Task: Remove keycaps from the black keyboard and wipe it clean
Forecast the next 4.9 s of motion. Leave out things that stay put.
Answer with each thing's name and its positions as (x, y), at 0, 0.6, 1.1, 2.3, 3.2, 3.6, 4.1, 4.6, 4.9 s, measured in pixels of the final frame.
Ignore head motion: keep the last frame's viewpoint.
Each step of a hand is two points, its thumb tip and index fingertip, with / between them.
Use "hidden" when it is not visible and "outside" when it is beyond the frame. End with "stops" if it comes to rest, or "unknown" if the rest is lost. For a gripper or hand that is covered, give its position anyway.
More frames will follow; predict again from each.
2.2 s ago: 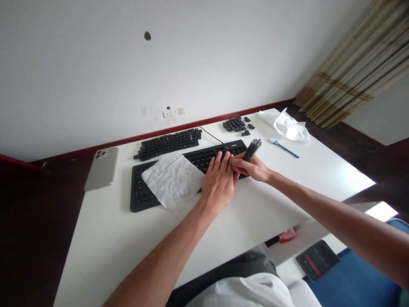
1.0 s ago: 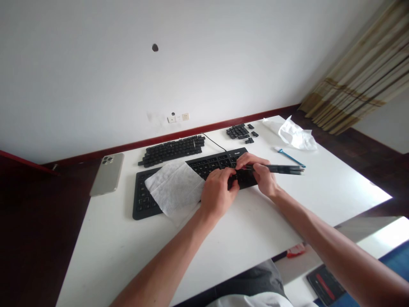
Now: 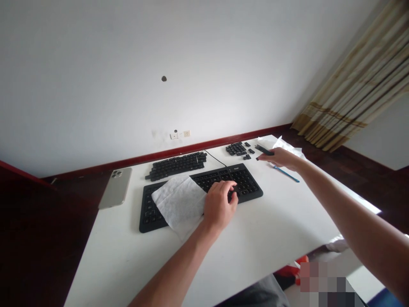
black keycap puller tool: (265, 151) (258, 150) (277, 170) (277, 183) stops
left hand: (232, 194)/(237, 186) (233, 195)/(239, 188) (235, 196)/(241, 193) (153, 176)/(160, 179) (153, 178)/(157, 179) (160, 178)/(170, 173) (162, 179)/(167, 180) (154, 184)/(153, 181) (154, 183)/(154, 182)
right hand: (254, 160)/(263, 163) (250, 158)/(263, 157) (271, 171)/(274, 172) unknown

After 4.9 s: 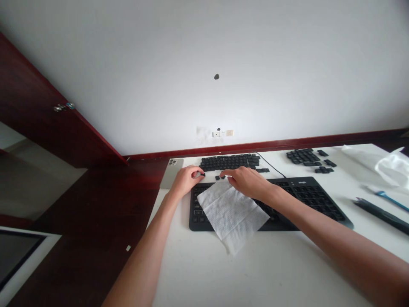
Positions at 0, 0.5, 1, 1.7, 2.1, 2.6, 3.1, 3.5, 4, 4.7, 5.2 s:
small black keycap: (222, 177) (222, 177) (222, 177) (220, 177) (219, 178) (216, 177) (210, 174) stops
small black keycap: (217, 177) (214, 176) (207, 174) (207, 173) (208, 173) (208, 174) hidden hidden hidden hidden (203, 173)
small black keycap: (224, 172) (223, 172) (222, 172) hidden hidden hidden hidden (223, 172) (221, 172) (214, 172) (214, 173)
left hand: (203, 176)/(203, 176) (201, 176)/(203, 174) (201, 176)/(203, 174) (201, 175)/(208, 172) (200, 175)/(207, 172) (205, 174)/(208, 172) (208, 174)/(210, 174) (208, 174)/(209, 175) (209, 174)/(210, 173) (202, 164)/(201, 171) (198, 164)/(201, 171)
right hand: (231, 177)/(222, 176) (223, 175)/(216, 175) (227, 168)/(221, 169) (228, 172)/(221, 176) (227, 175)/(223, 176) (221, 176)/(219, 176) (218, 174)/(216, 174) (226, 170)/(224, 169) (225, 171)/(221, 172) (217, 170)/(215, 172) (229, 233)/(218, 205)

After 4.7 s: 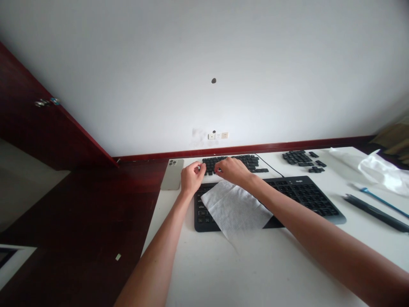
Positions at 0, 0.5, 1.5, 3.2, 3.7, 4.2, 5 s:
white cleaning wipe: (235, 210) (242, 214) (235, 225) (227, 211) (228, 179) (228, 205) (227, 204)
right hand: (219, 170)/(217, 172) (235, 232)/(224, 204) (233, 238)/(218, 218) (240, 216)/(239, 226) (243, 189)/(238, 192) (245, 217)/(234, 223) (247, 211)/(240, 219)

